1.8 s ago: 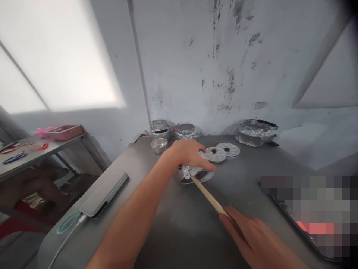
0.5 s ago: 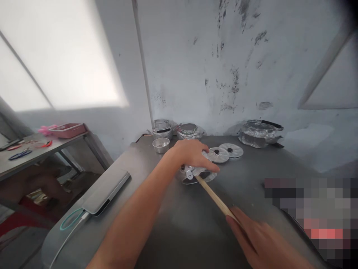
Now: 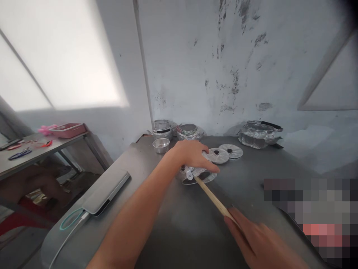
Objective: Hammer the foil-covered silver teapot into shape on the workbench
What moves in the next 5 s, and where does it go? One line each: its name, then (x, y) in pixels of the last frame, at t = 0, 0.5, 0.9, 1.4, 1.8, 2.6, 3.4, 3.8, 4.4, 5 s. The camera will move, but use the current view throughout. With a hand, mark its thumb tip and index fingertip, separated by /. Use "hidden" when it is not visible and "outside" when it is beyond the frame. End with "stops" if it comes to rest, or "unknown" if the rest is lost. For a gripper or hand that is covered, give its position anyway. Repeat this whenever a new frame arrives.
right hand: (232, 220)/(228, 230) (232, 221)/(229, 228) (229, 219)/(228, 227) (230, 218)/(228, 227) (233, 219)/(234, 231) (204, 211)/(211, 226) (206, 214)/(222, 238) (208, 213)/(222, 236) (209, 220)/(220, 234) (210, 218)/(221, 234)

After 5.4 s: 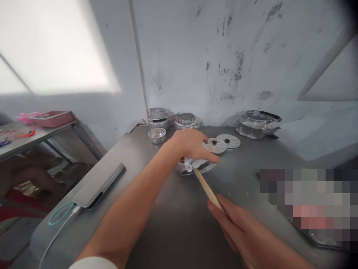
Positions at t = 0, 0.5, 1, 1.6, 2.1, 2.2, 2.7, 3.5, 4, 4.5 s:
right hand: (210, 206)/(219, 224) (209, 206)/(219, 223) (209, 205)/(220, 223) (211, 206)/(222, 224) (210, 205)/(226, 231) (209, 204)/(227, 230) (210, 208)/(220, 223) (212, 208)/(217, 219) stops

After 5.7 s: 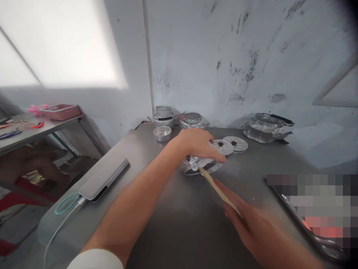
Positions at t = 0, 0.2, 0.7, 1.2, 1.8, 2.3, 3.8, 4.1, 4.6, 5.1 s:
right hand: (229, 203)/(216, 178) (227, 202)/(216, 176) (230, 202)/(217, 177) (231, 203)/(217, 178) (228, 205)/(214, 182) (228, 205)/(214, 180) (225, 200)/(214, 180) (226, 202)/(216, 185) stops

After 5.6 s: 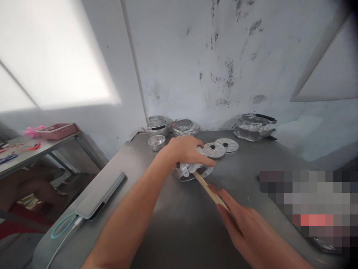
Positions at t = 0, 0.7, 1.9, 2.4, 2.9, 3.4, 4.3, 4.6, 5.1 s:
right hand: (219, 204)/(208, 188) (220, 207)/(205, 186) (219, 204)/(206, 184) (221, 203)/(209, 180) (219, 204)/(206, 182) (219, 205)/(206, 183) (220, 205)/(208, 182) (219, 205)/(205, 183) (219, 207)/(204, 185)

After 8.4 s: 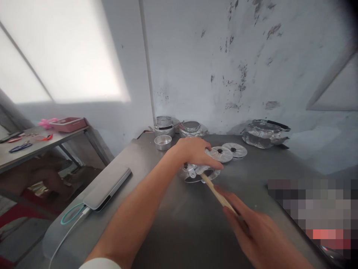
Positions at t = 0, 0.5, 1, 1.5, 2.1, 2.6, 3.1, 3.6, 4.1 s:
foil-covered silver teapot: (199, 169) (199, 169) (199, 169) (200, 170) (199, 170) (199, 170) (199, 169) (197, 168) (192, 164)
left hand: (224, 169)/(213, 152) (224, 169)/(212, 153) (225, 169)/(213, 153) (226, 169)/(213, 152) (226, 169)/(213, 152) (225, 169)/(213, 153) (224, 169)/(213, 153) (223, 167)/(211, 151) (213, 159)/(207, 148)
right hand: (225, 209)/(213, 187) (226, 209)/(212, 188) (226, 210)/(210, 189) (226, 210)/(213, 189) (226, 211)/(212, 190) (227, 208)/(214, 188) (225, 206)/(213, 187) (228, 198)/(219, 187) (227, 196)/(216, 193)

